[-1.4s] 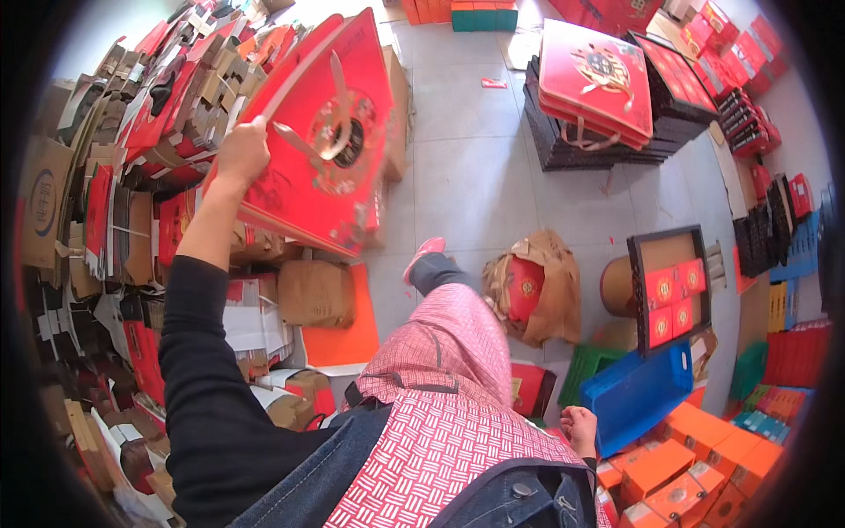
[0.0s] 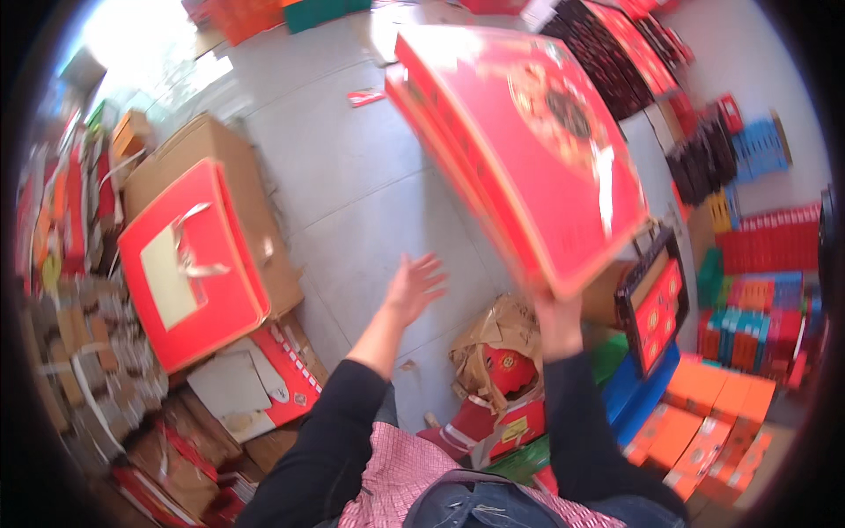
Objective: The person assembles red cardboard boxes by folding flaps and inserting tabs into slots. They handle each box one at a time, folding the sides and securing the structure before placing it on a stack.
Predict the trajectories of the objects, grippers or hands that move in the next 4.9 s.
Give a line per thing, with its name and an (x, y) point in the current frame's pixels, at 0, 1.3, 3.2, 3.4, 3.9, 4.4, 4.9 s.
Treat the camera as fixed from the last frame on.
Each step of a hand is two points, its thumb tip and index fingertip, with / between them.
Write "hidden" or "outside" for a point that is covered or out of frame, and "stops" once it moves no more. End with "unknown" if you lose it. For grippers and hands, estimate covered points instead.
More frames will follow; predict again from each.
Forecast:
red gift bag with ribbon handles: (528, 152) (171, 317) stops
red gift bag with gold emblem and cream label: hidden hidden (574, 505) (593, 516) (584, 499) (556, 505) (545, 478)
left hand: (411, 254)/(434, 258) (347, 415)/(349, 413) (609, 487)/(612, 477) (648, 495)/(642, 480) outside/(638, 520) (560, 505)/(571, 495) (526, 500)/(535, 488)
right hand: (564, 260)/(554, 241) (485, 401)/(487, 393) outside outside outside outside outside

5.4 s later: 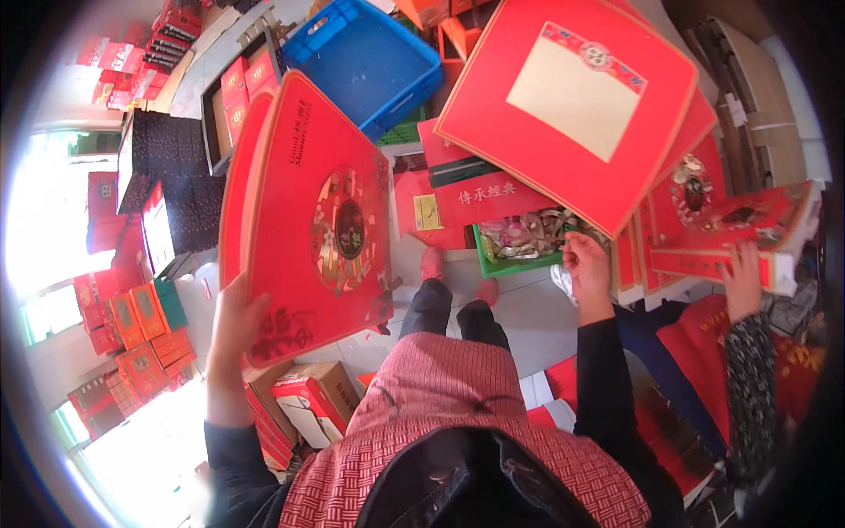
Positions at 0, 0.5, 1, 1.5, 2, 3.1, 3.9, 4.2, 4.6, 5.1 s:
red gift bag with gold emblem and cream label: (314, 222) (298, 230) (324, 207) (373, 198) (392, 216) (396, 215) (362, 218) (379, 225) (375, 232) (386, 223)
gold ribbon handle: (564, 275) (669, 338) outside outside (500, 243) (524, 180) (490, 198) (510, 218) (512, 211) (488, 236)
left hand: (271, 295)/(270, 273) (246, 358)/(258, 327) (223, 255)/(255, 229) (306, 219)/(342, 183) (422, 176)/(483, 158) (485, 138)/(518, 149) (467, 159)/(507, 156) (461, 174)/(493, 173) (477, 174)/(505, 180) (487, 180)/(477, 199)
right hand: (572, 240)/(567, 235) (645, 367)/(653, 360) outside unknown

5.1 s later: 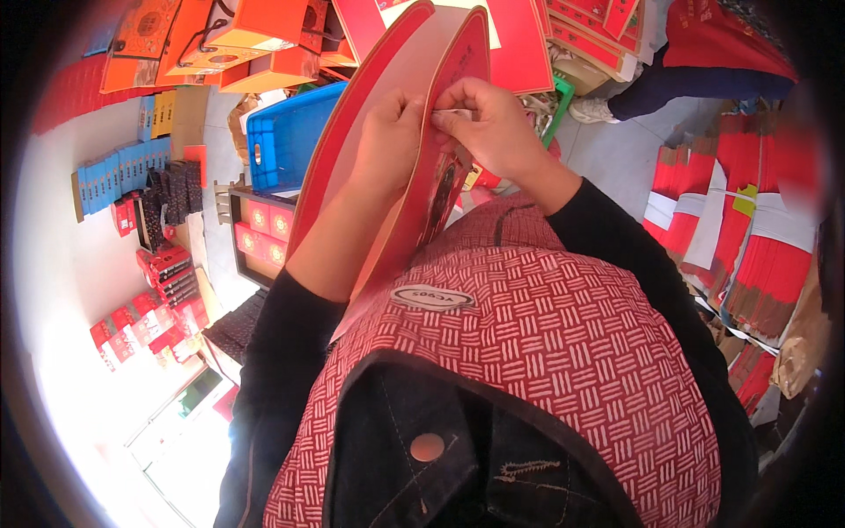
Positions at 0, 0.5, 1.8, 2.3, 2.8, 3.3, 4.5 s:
red gift bag with gold emblem and cream label: (403, 172) (409, 157) (421, 159) (362, 216) (363, 245) (358, 263) (385, 246)
gold ribbon handle: (453, 116) (465, 120) (502, 142) (476, 103) (403, 162) (341, 220) (292, 203)
left hand: (419, 96)/(429, 109) (432, 105)/(443, 116) (468, 150)/(466, 129) (327, 290)/(324, 273) (364, 353)/(356, 342) (383, 383)/(379, 376) (394, 255)/(361, 222)
right hand: (437, 117)/(439, 112) (458, 122)/(463, 125) (499, 123)/(486, 130) (570, 61)/(581, 71) (499, 98)/(492, 101) (473, 91)/(466, 91) (291, 207)/(307, 195)

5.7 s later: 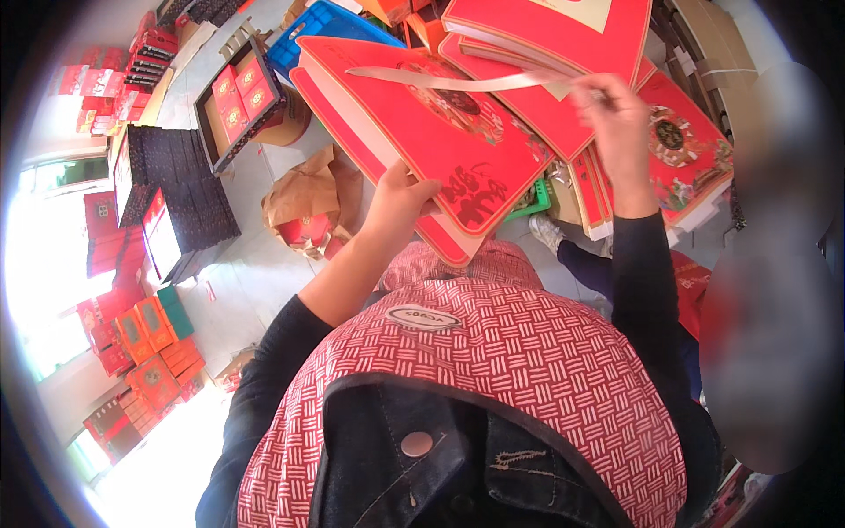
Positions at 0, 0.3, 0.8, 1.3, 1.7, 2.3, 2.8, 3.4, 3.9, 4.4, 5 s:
red gift bag with gold emblem and cream label: (422, 139) (414, 136) (411, 126) (406, 130) (411, 130) (409, 135) (409, 130) (421, 128) (428, 112) (418, 107) (369, 101)
gold ribbon handle: (469, 83) (439, 88) (427, 73) (433, 83) (437, 87) (443, 91) (445, 97) (451, 105) (499, 129) (441, 79) (410, 155)
left hand: (438, 179)/(442, 159) (436, 174)/(433, 155) (434, 170)/(430, 158) (436, 175)/(423, 151) (439, 177)/(431, 155) (439, 182)/(434, 161) (435, 163)/(445, 156) (439, 158)/(443, 139) (476, 133)/(472, 139) (384, 117)/(381, 112) (331, 205)/(330, 174)
right hand: (570, 93)/(565, 84) (475, 137)/(470, 133) (462, 161)/(456, 153) (448, 134)/(448, 136) (440, 144)/(439, 146) (438, 153)/(441, 149) (443, 171)/(440, 137) (481, 127)/(481, 128) (495, 111)/(496, 103) (545, 164)/(538, 161) (528, 178)/(529, 178)

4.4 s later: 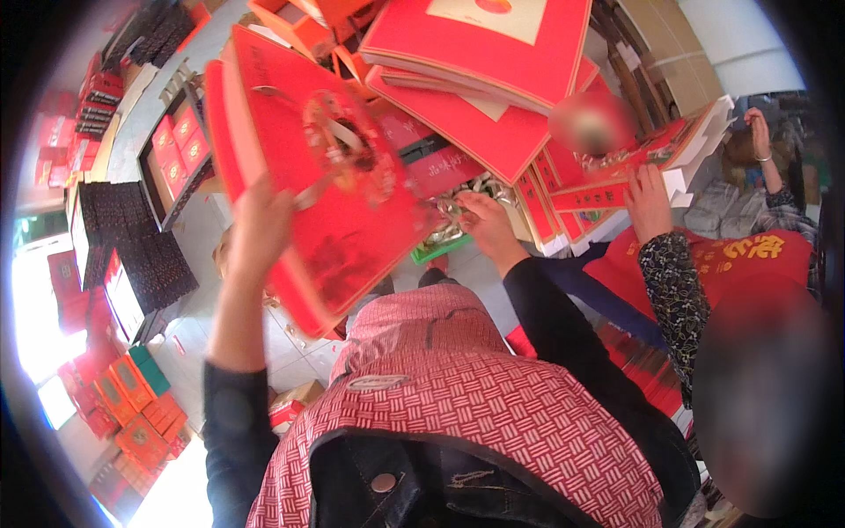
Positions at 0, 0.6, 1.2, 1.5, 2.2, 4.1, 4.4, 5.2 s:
red gift bag with gold emblem and cream label: (317, 178) (279, 166) (371, 265) (340, 197) (331, 194) (305, 209) (301, 208) (297, 203)
gold ribbon handle: (337, 143) (329, 214) hidden hidden hidden hidden hidden hidden
gold ribbon handle: hidden hidden hidden (471, 220) (475, 280) (376, 221) (335, 245) (396, 228)
left hand: (284, 198)/(283, 188) (247, 299)/(243, 267) (228, 277)/(220, 247) (226, 208)/(247, 187) (319, 231)/(287, 190) (303, 275)/(288, 247) (303, 267)/(298, 252) (305, 262)/(295, 259)
right hand: (468, 200)/(461, 197) (464, 201)/(465, 201) (460, 193)/(463, 190) (468, 231)/(462, 243) (516, 252)/(498, 266) (405, 163)/(400, 171) (332, 244)/(336, 235) (304, 247)/(309, 245)

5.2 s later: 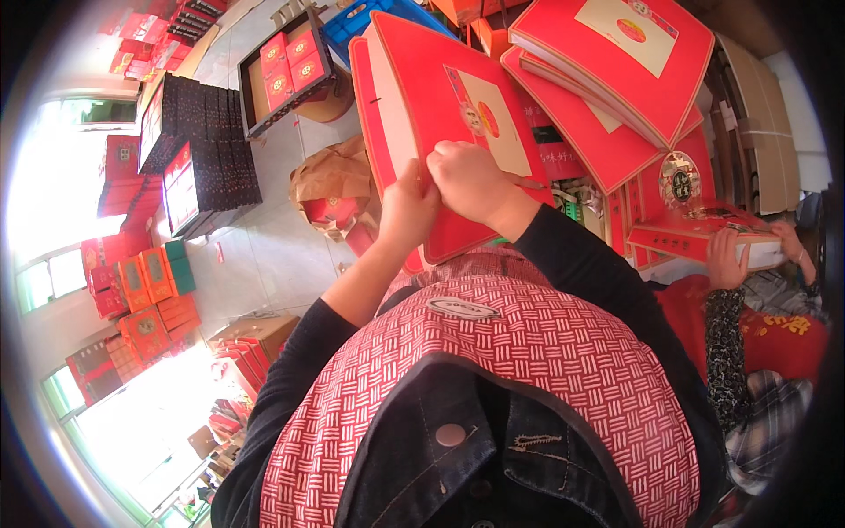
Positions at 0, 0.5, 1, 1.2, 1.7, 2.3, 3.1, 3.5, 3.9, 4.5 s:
red gift bag with gold emblem and cream label: (442, 132) (445, 135) (440, 140) (436, 134) (441, 129) (450, 144) (433, 138) (430, 138) (428, 135) (425, 132)
gold ribbon handle: (526, 183) (524, 182) (461, 170) (471, 177) (460, 204) (593, 208) (455, 179) (455, 177) (463, 164) (470, 159)
left hand: (431, 185)/(421, 180) (435, 165)/(446, 164) (425, 179)/(434, 168) (435, 163)/(443, 144) (437, 143)/(425, 117) (408, 97)/(405, 78) (401, 100)/(396, 94) (401, 94)/(401, 90) (410, 83)/(421, 84) (426, 81)/(434, 77)
right hand: (439, 170)/(443, 170) (447, 169)/(446, 164) (458, 174)/(463, 173) (463, 165)/(468, 175) (478, 223)/(498, 229) (802, 267)/(777, 254) (415, 84)/(415, 81) (409, 84)/(410, 81) (406, 73)/(418, 77) (412, 53)/(445, 68)

